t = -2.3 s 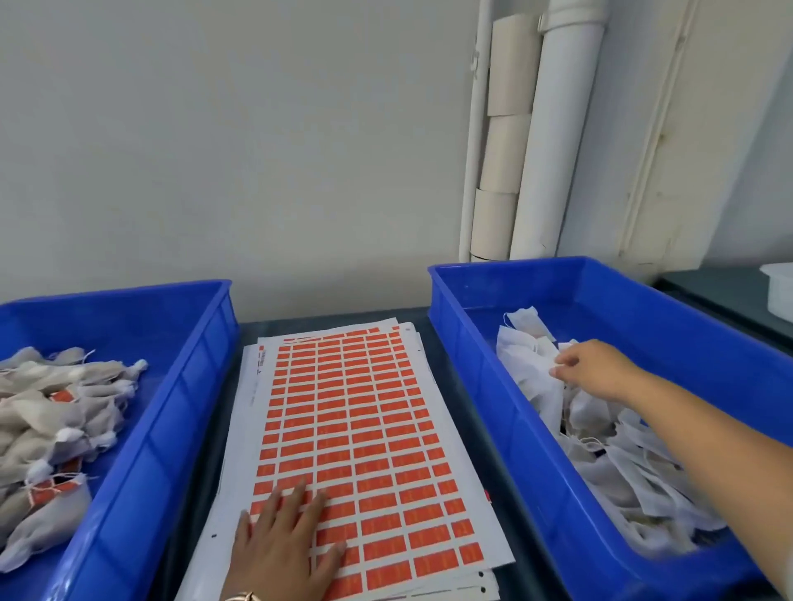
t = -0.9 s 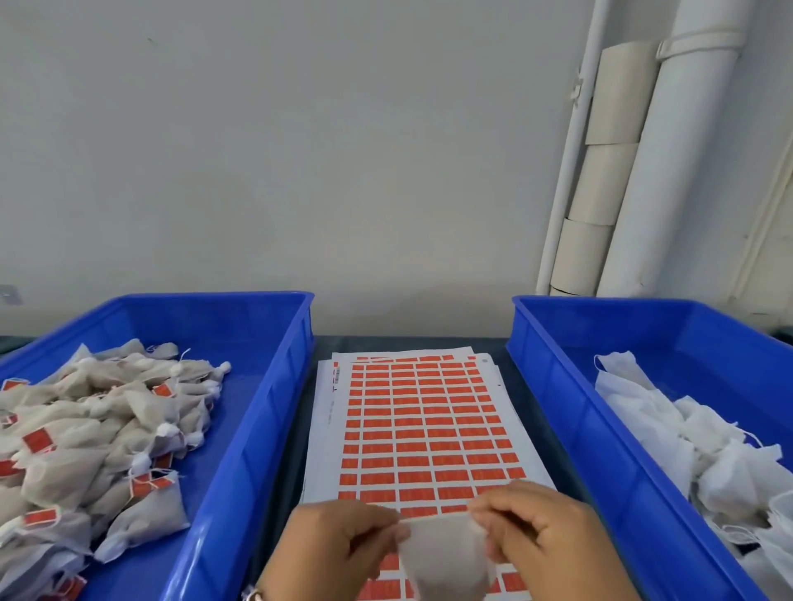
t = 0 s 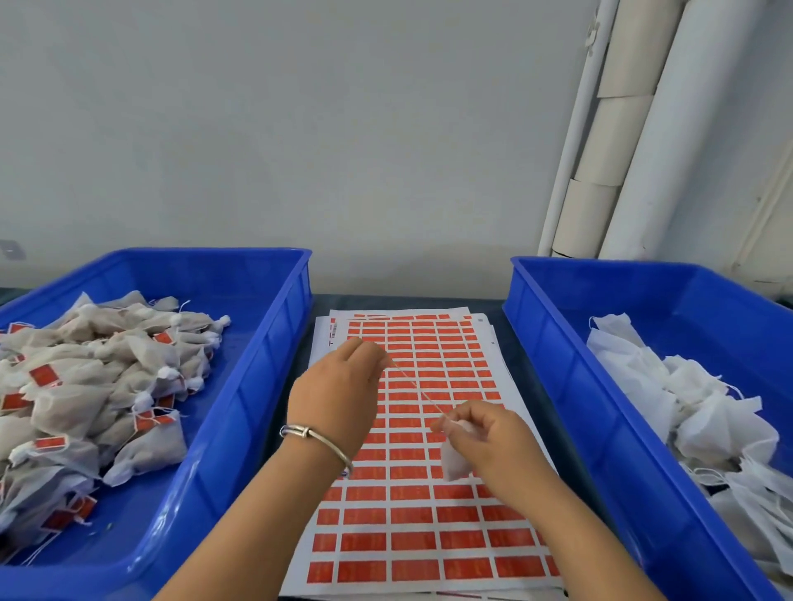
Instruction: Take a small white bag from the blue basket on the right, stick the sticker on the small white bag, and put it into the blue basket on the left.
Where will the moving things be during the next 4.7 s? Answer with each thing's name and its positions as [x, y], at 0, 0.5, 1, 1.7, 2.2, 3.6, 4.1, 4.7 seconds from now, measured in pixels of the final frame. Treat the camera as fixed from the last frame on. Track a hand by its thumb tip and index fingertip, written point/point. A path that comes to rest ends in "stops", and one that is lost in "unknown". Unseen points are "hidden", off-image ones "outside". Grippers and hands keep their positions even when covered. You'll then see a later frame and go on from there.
small white drawstring bag: [457, 452] [490, 442] [458, 484] [445, 472] [451, 463] [480, 494] [496, 504] [521, 504]
left hand: [386, 348]/[388, 341] [393, 416]/[391, 423] [464, 465]/[476, 457] [427, 430]/[435, 439] [430, 441]/[434, 434] [467, 459]/[465, 460] [458, 432]/[458, 421] [478, 413]/[482, 396]
right hand: [434, 419]/[435, 427] [475, 414]/[456, 415] [435, 456]/[423, 456] [412, 466]/[429, 452] [434, 441]/[435, 426] [455, 462]/[452, 466] [468, 486]/[467, 461] [523, 426]/[499, 448]

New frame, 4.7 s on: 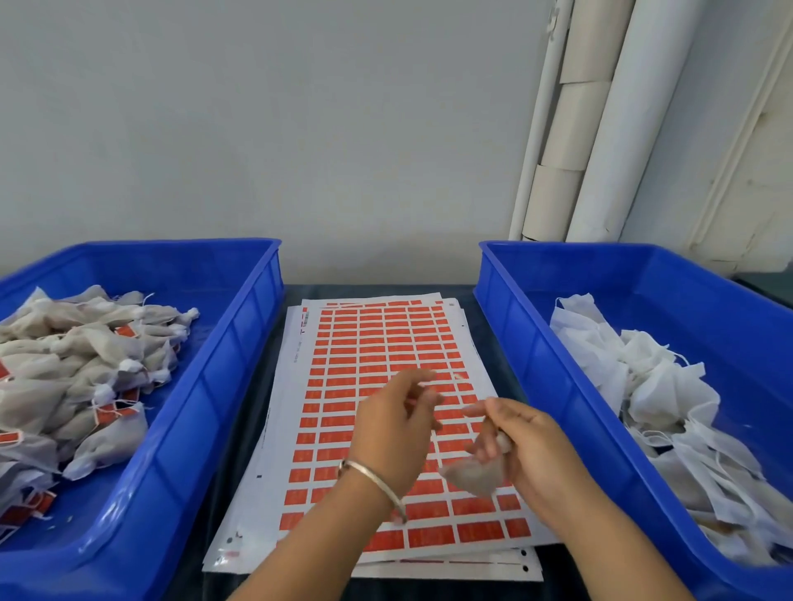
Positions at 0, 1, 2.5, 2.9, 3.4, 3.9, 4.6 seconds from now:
small white drawstring bag: [478, 471] [529, 512] [487, 501] [492, 509] [512, 501] [499, 470] [471, 514]
sheet of red stickers: [387, 403] [368, 376] stops
red sticker: [498, 530] [498, 530] [444, 425] [446, 433] [425, 438] [429, 456] [416, 428]
left hand: [438, 388]/[443, 372] [444, 469]/[431, 418] [455, 430]/[454, 431] [451, 426]/[457, 418] [418, 429]/[429, 445] [412, 431]/[423, 438] [398, 418]/[411, 420]
right hand: [481, 398]/[457, 419] [468, 443]/[484, 428] [448, 424]/[439, 426] [445, 429]/[440, 435] [498, 408]/[488, 434] [492, 376]/[480, 422] [449, 470]/[435, 455]

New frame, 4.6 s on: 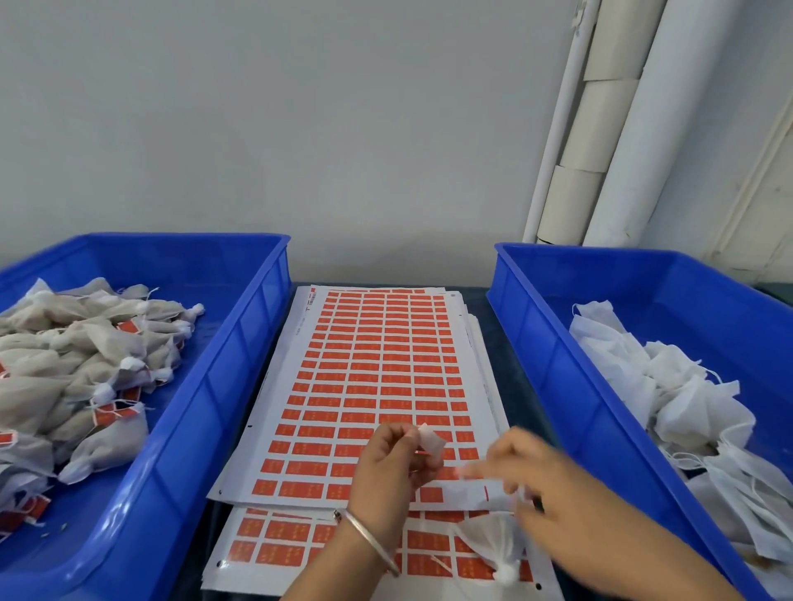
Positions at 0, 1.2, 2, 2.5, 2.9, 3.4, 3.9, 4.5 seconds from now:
small white drawstring bag: [492, 542] [461, 533] [441, 494] [439, 501] [441, 500] [399, 482] [244, 347] [195, 387]
red sticker: [430, 441] [435, 431] [449, 429] [458, 433] [462, 439] [424, 414] [236, 284] hidden
left hand: [410, 429]/[425, 432] [416, 422]/[432, 423] [422, 412]/[435, 412] [430, 414]/[455, 420] [473, 437]/[478, 427] [423, 409]/[427, 411] [234, 276]/[225, 285] [168, 326]/[173, 325]
right hand: [467, 491]/[454, 475] [454, 473]/[452, 472] [452, 403]/[455, 404] [459, 400]/[460, 399] [459, 402]/[458, 398] [417, 415]/[434, 381] [392, 377]/[401, 351] [444, 421]/[435, 409]

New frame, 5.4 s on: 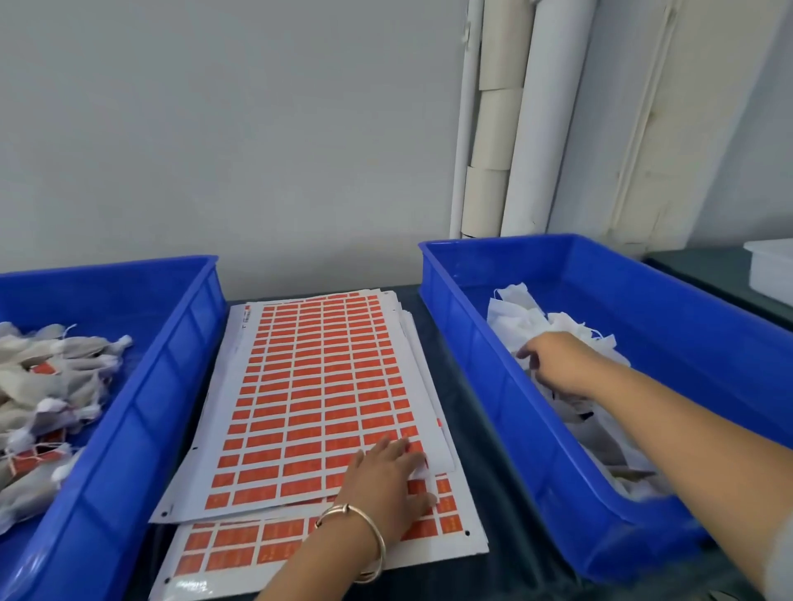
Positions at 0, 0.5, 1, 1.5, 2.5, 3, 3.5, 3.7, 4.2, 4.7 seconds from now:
small white drawstring bag: hidden [476, 336] [347, 436] [367, 460] [394, 441] [374, 468] [364, 429] [362, 428] [355, 431] [366, 425]
left hand: [435, 491]/[425, 446] [460, 410]/[422, 344] [338, 401]/[349, 390] [331, 415]/[341, 408] [297, 404]/[297, 399] [370, 422]/[383, 422] [343, 397]/[351, 406] [340, 410]/[355, 410] [339, 406]/[357, 409] [339, 412]/[348, 406]
right hand: [537, 372]/[516, 354] [447, 246]/[462, 293] [342, 375]/[344, 413] [323, 420]/[318, 404] [368, 423]/[358, 432] [351, 446]/[342, 452] [342, 425]/[346, 412] [342, 421]/[340, 406] [338, 419]/[334, 408] [349, 410]/[352, 408]

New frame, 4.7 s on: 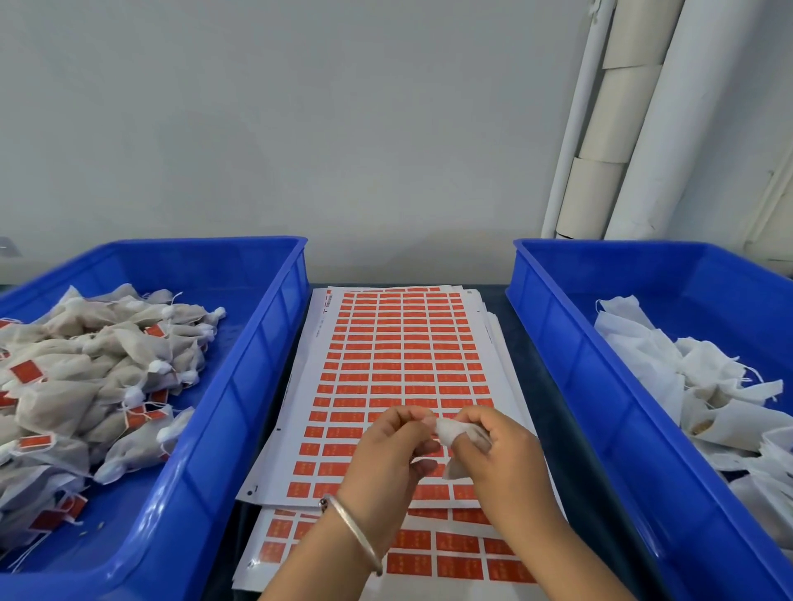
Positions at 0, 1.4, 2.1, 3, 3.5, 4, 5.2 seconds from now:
small white drawstring bag: [461, 441] [463, 472] [470, 500] [549, 581] [518, 551] [515, 534] [519, 528]
sheet of red stickers: [400, 378] [400, 378] [400, 378] [406, 381] [403, 384] [403, 386] [404, 394]
red sticker: hidden hidden hidden [471, 474] [469, 465] [456, 469] [413, 449]
left hand: [432, 421]/[442, 416] [448, 435]/[450, 432] [464, 398]/[465, 391] [471, 460]/[472, 451] [492, 469]/[472, 442] [476, 457]/[473, 444] [410, 441]/[408, 437]
right hand: [442, 421]/[447, 419] [440, 438]/[433, 453] [479, 450]/[467, 476] [489, 481]/[484, 506] [479, 459]/[471, 458] [474, 456]/[468, 448] [518, 466]/[501, 457]

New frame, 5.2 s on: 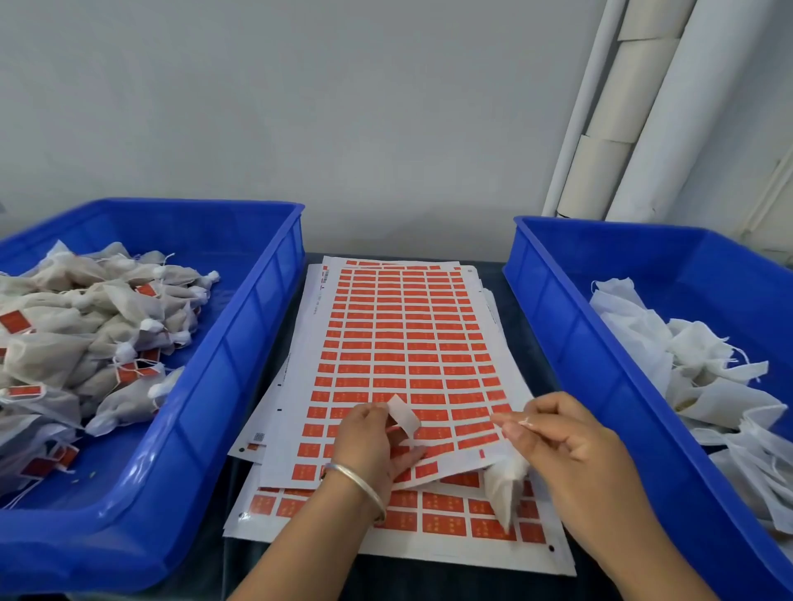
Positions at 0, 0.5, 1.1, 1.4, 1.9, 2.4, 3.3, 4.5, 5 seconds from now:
small white drawstring bag: [504, 486] [426, 476] [436, 491] [435, 491] [428, 491] [425, 503] [417, 492] [170, 377] [152, 385]
red sticker: [404, 415] [441, 404] [449, 410] [457, 406] [455, 406] [467, 422] [455, 408] [212, 323] hidden
left hand: [401, 407]/[399, 402] [421, 390]/[440, 398] [421, 391]/[438, 396] [433, 389]/[451, 391] [427, 386]/[446, 390] [441, 397]/[464, 406] [459, 399]/[462, 406] [200, 313]/[189, 308] [335, 328]/[344, 316]
right hand: [507, 428]/[491, 420] [440, 400]/[445, 401] [453, 390]/[455, 390] [452, 386]/[459, 383] [460, 387]/[465, 384] [464, 397]/[461, 391] [445, 406]/[458, 366] [387, 393]/[393, 371] [529, 378]/[508, 338]

